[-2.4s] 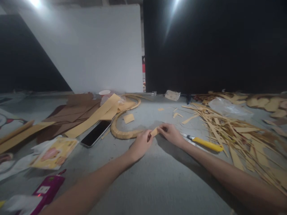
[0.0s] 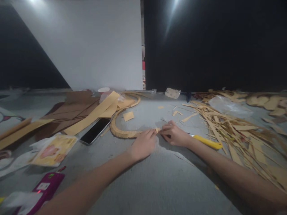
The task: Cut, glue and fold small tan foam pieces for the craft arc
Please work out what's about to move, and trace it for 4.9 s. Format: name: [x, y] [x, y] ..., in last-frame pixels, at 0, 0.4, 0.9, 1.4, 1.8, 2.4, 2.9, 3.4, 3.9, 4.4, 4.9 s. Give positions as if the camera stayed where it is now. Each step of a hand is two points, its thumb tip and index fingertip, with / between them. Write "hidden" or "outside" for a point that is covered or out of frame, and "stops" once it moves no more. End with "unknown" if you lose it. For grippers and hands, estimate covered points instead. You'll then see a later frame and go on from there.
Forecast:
small tan foam piece: [157, 130] [158, 130] [158, 130] [157, 135] [157, 132] [159, 134] [160, 135] [158, 132] [159, 133] [158, 135] [157, 136]
right hand: [163, 134]/[160, 138] [164, 135]/[163, 140] [165, 135]/[163, 139] [158, 140]/[158, 134] [161, 135]/[160, 137] [160, 133]/[162, 135] [161, 133]/[163, 135] [162, 136]/[162, 139] [162, 137]/[163, 140] [161, 135]/[164, 138] [160, 137]/[163, 139]

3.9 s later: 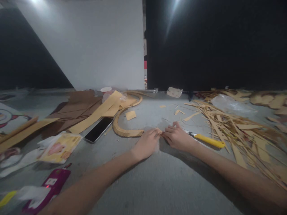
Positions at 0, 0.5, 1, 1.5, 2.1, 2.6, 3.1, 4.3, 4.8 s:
left hand: [156, 139]/[163, 136] [154, 140]/[162, 137] [157, 135]/[161, 133] [157, 135]/[157, 136] [153, 138]/[160, 137] [154, 140]/[161, 138] [153, 141]/[162, 137] [156, 141]/[163, 136] [155, 141]/[165, 139]
right hand: [164, 135]/[165, 139] [163, 133]/[166, 136] [163, 136]/[165, 137] [162, 136]/[162, 135] [164, 134]/[165, 136] [163, 133]/[163, 136] [162, 130]/[165, 134] [164, 136]/[171, 144] [165, 125]/[164, 130]

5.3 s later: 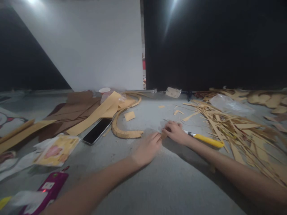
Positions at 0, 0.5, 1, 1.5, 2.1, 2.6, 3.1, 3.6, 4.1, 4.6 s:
small tan foam piece: [163, 136] [162, 136] [162, 136] [163, 136] [161, 135] [159, 131] [156, 127] [151, 124] [151, 126] [149, 128]
left hand: [158, 143]/[162, 143] [157, 144]/[161, 144] [157, 145]/[162, 144] [156, 145]/[164, 143] [151, 141]/[161, 139] [159, 134]/[158, 137] [156, 130]/[155, 136] [152, 127]/[148, 134] [153, 127]/[150, 134] [150, 124]/[152, 132]
right hand: [163, 130]/[165, 132] [163, 132]/[165, 134] [166, 138]/[168, 141] [170, 140]/[172, 144] [164, 138]/[167, 141] [163, 131]/[164, 136] [155, 129]/[159, 135] [153, 126]/[155, 127] [152, 127]/[154, 129] [153, 127]/[151, 130]

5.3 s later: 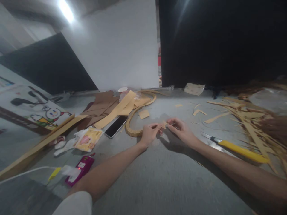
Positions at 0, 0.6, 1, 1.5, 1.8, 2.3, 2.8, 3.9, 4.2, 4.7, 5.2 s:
small tan foam piece: [163, 125] [165, 128] [168, 128] [164, 128] [165, 129] [170, 124] [169, 125] [166, 124] [165, 125] [166, 124] [164, 126]
curved tan foam arc: [128, 119] [128, 119] [128, 119] [128, 119] [128, 119] [128, 119] [129, 119] [136, 116] stops
left hand: [163, 123]/[163, 130] [166, 126]/[165, 133] [169, 130]/[168, 133] [167, 130]/[166, 135] [168, 131]/[165, 136] [154, 136]/[153, 134] [148, 138]/[147, 133] [163, 130]/[165, 125] [163, 130]/[164, 124] stops
right hand: [167, 125]/[166, 125] [167, 124]/[167, 130] [167, 125]/[169, 131] [166, 126]/[167, 131] [167, 125]/[168, 131] [169, 120]/[170, 125] [168, 121]/[170, 126] [168, 124]/[167, 126] [168, 123]/[167, 123] [170, 122]/[170, 122] [169, 125]/[165, 123]

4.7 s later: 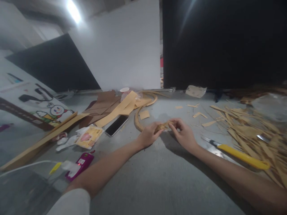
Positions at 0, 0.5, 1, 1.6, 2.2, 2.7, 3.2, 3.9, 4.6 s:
right hand: [169, 124]/[170, 123] [168, 126]/[164, 125] [168, 127]/[167, 124] [166, 128]/[167, 131] [167, 126]/[166, 131] [167, 126]/[166, 128] [167, 127]/[165, 129] [166, 125]/[166, 129] [166, 126]/[164, 127]

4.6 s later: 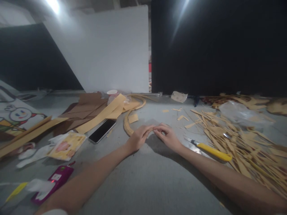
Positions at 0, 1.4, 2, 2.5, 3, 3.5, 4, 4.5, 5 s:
square tan foam piece: [133, 118] [133, 118] [133, 118] [133, 118] [133, 118] [135, 118] [137, 120] [150, 126] [151, 128]
left hand: [150, 132]/[154, 126] [151, 135]/[155, 129] [151, 137]/[155, 131] [151, 136]/[155, 131] [152, 135]/[155, 130] [137, 124]/[137, 115] [139, 121]/[140, 122] [148, 126]/[147, 127] [149, 128]/[147, 131]
right hand: [155, 130]/[153, 131] [154, 133]/[152, 133] [154, 134]/[152, 134] [155, 133]/[154, 135] [157, 129]/[156, 135] [163, 126]/[158, 136] [161, 126]/[158, 131] [153, 136]/[147, 133] [154, 132]/[152, 134]

